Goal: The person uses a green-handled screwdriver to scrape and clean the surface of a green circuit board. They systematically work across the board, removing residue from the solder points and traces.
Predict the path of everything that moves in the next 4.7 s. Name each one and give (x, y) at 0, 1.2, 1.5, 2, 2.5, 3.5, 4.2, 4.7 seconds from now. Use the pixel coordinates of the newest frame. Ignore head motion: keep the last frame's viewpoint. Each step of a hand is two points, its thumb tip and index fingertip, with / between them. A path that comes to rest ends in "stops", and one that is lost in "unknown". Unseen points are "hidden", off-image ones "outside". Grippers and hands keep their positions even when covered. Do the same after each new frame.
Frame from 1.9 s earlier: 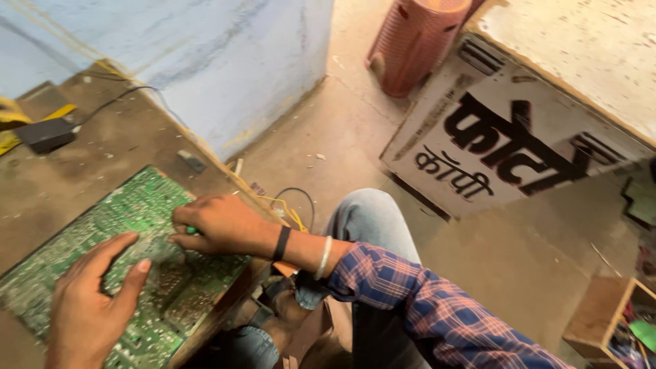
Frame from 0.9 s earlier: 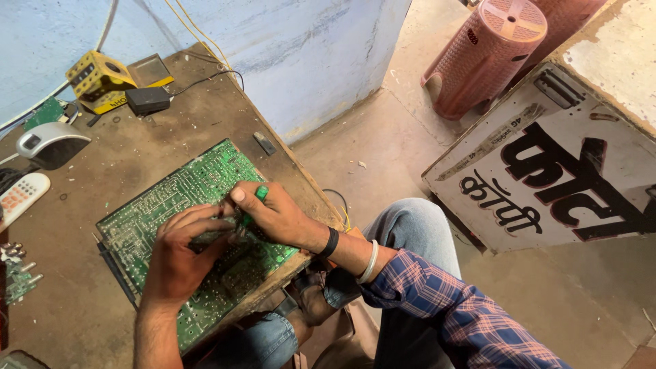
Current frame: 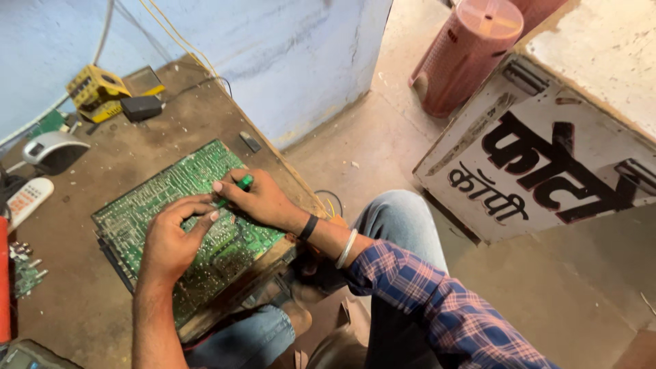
green-handled screwdriver: (236, 189) (225, 195) (226, 195) stops
right hand: (216, 184)/(224, 197) (207, 204)/(204, 199) (211, 205)/(205, 198) (213, 204)/(209, 199) stops

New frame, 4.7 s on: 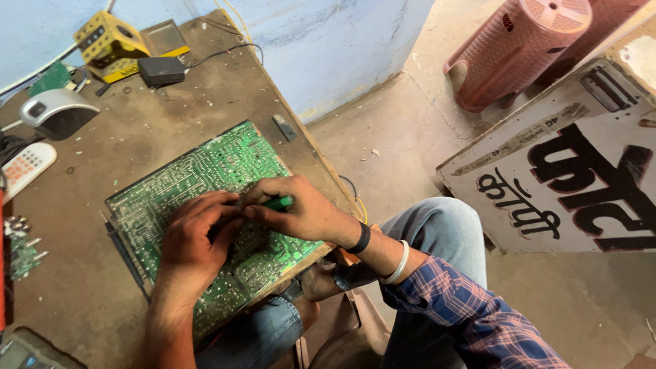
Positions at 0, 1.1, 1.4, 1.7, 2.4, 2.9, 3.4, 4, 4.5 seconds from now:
green-handled screwdriver: (266, 205) (272, 200) (272, 199) (283, 196) (280, 197) (281, 195) (268, 209) (271, 205) (274, 203)
left hand: (238, 221)/(236, 209) (233, 214)/(232, 203) (232, 212)/(231, 201) (233, 216)/(231, 205) (227, 213)/(228, 205) stops
right hand: (251, 215)/(245, 207) (257, 207)/(250, 198) (257, 207)/(247, 197) (266, 202)/(254, 201) (269, 200)/(254, 205) (272, 197)/(257, 206) (254, 214)/(244, 214) (253, 211)/(244, 211) (256, 208)/(247, 211)

